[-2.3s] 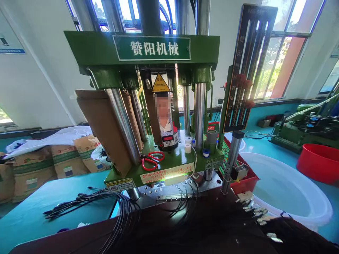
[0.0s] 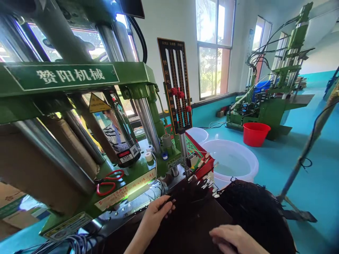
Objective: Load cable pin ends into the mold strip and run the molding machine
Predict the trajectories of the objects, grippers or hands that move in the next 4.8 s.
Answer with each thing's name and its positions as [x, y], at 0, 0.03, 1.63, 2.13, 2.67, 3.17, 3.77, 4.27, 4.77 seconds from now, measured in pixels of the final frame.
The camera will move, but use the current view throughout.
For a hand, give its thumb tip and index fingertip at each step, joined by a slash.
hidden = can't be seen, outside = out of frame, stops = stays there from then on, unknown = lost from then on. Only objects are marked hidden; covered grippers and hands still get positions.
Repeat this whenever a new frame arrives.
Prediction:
metal mold strip: [142, 208] [142, 208] [142, 208] [142, 208] [142, 208] [142, 208] [142, 208] [142, 208] [149, 202]
bunch of black cables with metal pin ends: [186, 198] [186, 198] [201, 186] [201, 184] [210, 181] [218, 184] [207, 225] [196, 233] [174, 224]
right hand: [221, 245]/[210, 240] [216, 243]/[206, 241] [209, 175]/[210, 179] [211, 173]/[209, 172] [206, 176]/[199, 175] [212, 179]/[203, 177] [188, 211]/[177, 212] [180, 232]/[168, 232] [172, 193]/[165, 191]

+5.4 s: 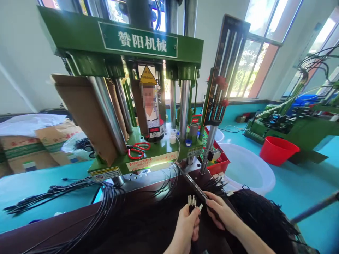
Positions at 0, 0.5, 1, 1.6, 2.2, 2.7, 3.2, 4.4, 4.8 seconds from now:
metal mold strip: [195, 186] [198, 185] [199, 185] [200, 186] [195, 190] [196, 191] [195, 193] [197, 192] [195, 194]
bunch of black cables with metal pin ends: [192, 207] [199, 205] [196, 203] [184, 197] [192, 204] [186, 206] [191, 209] [192, 209] [193, 212]
left hand: [199, 201]/[197, 211] [208, 201]/[203, 209] [203, 200]/[200, 205] [190, 190]/[191, 197] [201, 197]/[196, 207] [186, 190]/[185, 200] [191, 194]/[193, 202] [185, 191]/[184, 209] [189, 194]/[184, 211]

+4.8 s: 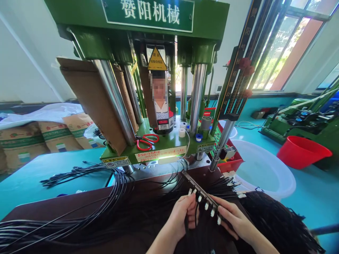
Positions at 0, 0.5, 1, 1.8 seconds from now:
left hand: [196, 192]/[190, 208] [190, 192]/[186, 213] [189, 191]/[182, 208] [177, 208]/[177, 213]

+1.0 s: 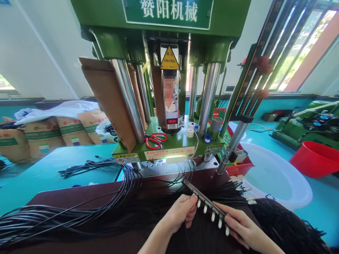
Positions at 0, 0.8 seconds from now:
left hand: [197, 194]/[189, 210] [184, 209]/[184, 214]

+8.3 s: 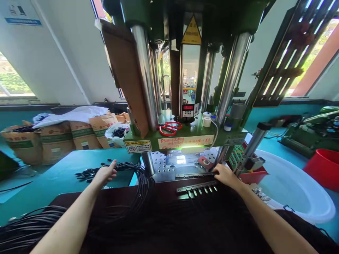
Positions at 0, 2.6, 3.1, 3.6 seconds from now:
metal mold strip: [195, 175] [188, 175] stops
bunch of black cables with metal pin ends: [201, 199] [190, 175] stops
left hand: [120, 162]/[117, 168] [175, 160]/[173, 154] [177, 155]/[178, 156] [178, 157]/[180, 156]
right hand: [218, 174]/[213, 173] [193, 155]/[193, 155] [191, 153]/[193, 153] [191, 154]/[188, 154]

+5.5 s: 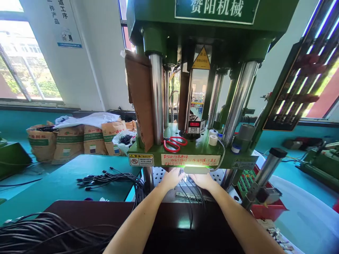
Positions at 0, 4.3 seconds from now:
bunch of black cables with metal pin ends: [191, 189] [193, 213]
right hand: [191, 173]/[190, 173] outside

